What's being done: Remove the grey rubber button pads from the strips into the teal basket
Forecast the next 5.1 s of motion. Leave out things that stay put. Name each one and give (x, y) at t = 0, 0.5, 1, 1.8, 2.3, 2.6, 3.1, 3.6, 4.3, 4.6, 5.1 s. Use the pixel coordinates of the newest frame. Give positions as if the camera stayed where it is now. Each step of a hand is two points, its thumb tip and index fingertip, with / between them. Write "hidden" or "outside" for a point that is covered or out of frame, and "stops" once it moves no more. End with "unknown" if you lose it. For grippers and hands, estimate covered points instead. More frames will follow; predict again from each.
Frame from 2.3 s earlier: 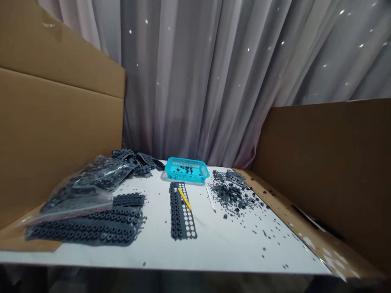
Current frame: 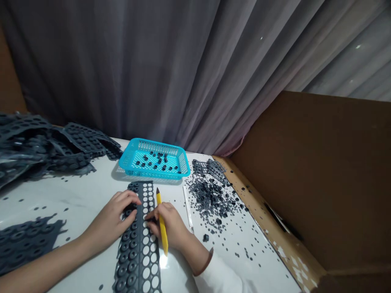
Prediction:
yellow craft knife: (162, 223) (180, 207) (179, 256) outside (180, 289) outside outside outside (180, 290) stops
left hand: (136, 207)/(140, 207) (130, 220)/(136, 221) outside/(124, 287) outside outside outside outside (131, 266)/(122, 280) (136, 259)/(122, 286) (129, 268)/(123, 281) outside
right hand: (149, 226)/(158, 221) (174, 198)/(165, 190) (153, 264)/(155, 282) outside outside outside outside outside (154, 292)/outside outside (152, 291)/outside

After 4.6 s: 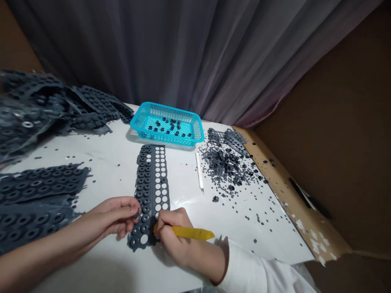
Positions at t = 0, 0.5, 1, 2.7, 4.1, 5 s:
small grey rubber button pad: (137, 213) hidden hidden hidden (143, 181) (152, 175)
small grey rubber button pad: hidden hidden hidden hidden (151, 161) (155, 150)
left hand: (139, 209)/(137, 217) (140, 229)/(148, 233) (138, 223)/(145, 232) unknown
right hand: (161, 231)/(167, 240) (160, 228)/(164, 238) (160, 229)/(164, 238) (162, 221)/(161, 230) (161, 224)/(159, 232) (161, 224)/(159, 232)

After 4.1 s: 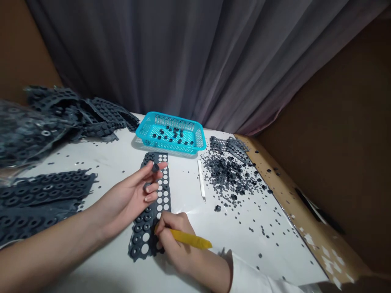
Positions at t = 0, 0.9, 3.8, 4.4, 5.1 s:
small grey rubber button pad: (147, 187) (156, 182) hidden hidden hidden
small grey rubber button pad: (155, 168) (159, 158) hidden hidden hidden
left hand: (154, 165)/(164, 166) (156, 150)/(168, 154) (143, 227)/(148, 228) unknown

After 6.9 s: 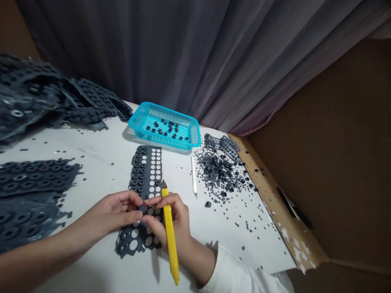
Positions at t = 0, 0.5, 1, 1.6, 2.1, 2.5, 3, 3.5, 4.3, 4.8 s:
yellow craft knife: (170, 231) (172, 212) (182, 210) (178, 218) (174, 212) (176, 209) (174, 210) (172, 223) (175, 219) (175, 217)
small grey rubber button pad: (143, 209) (112, 166) (112, 155) stops
left hand: (144, 207)/(139, 206) (113, 165)/(113, 167) (111, 165)/(111, 151) (134, 218)/(141, 215) (135, 214)/(138, 217) (136, 213)/(139, 218) (135, 213)/(137, 215) (135, 212)/(138, 214) (137, 206)/(137, 214) (137, 207)/(137, 214)
right hand: (142, 221)/(159, 210) (160, 199)/(163, 192) (169, 194)/(162, 183) (155, 220)/(155, 219) (153, 212)/(155, 216) (153, 209)/(155, 212) (154, 208)/(156, 213) (153, 213)/(154, 219) (156, 212)/(156, 216) (157, 211)/(159, 216)

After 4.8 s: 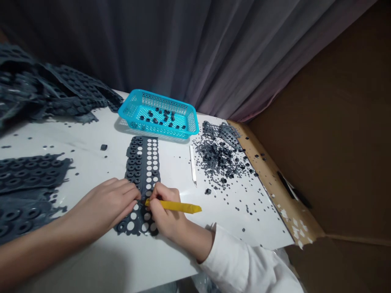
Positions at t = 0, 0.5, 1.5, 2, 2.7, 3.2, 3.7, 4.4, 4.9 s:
yellow craft knife: (173, 206) (171, 213) (163, 229) (177, 204) (171, 207) (171, 209) (170, 211) (180, 211) (217, 172)
right hand: (154, 201)/(157, 206) (152, 202)/(154, 208) (143, 210)/(142, 209) (154, 201)/(153, 202) (149, 204)/(149, 208) (149, 205)/(149, 208) (148, 206)/(147, 210) (156, 195)/(152, 193) (201, 158)/(208, 159)

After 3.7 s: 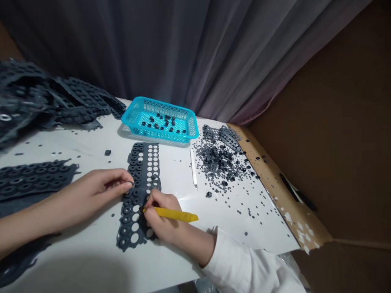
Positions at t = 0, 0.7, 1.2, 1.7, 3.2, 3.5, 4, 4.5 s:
yellow craft knife: (171, 214) (180, 213) (217, 175) (183, 173) stops
grey perforated rubber strip: (142, 191) (142, 191) (142, 191) (133, 196) (118, 194) (116, 189) (120, 187) (120, 192)
right hand: (149, 209)/(148, 213) (157, 198)/(153, 196) (201, 161)/(208, 162) (192, 166)/(183, 161) (124, 189)/(140, 193) (127, 179)/(142, 189) (134, 176)/(143, 183) (152, 157)/(156, 171)

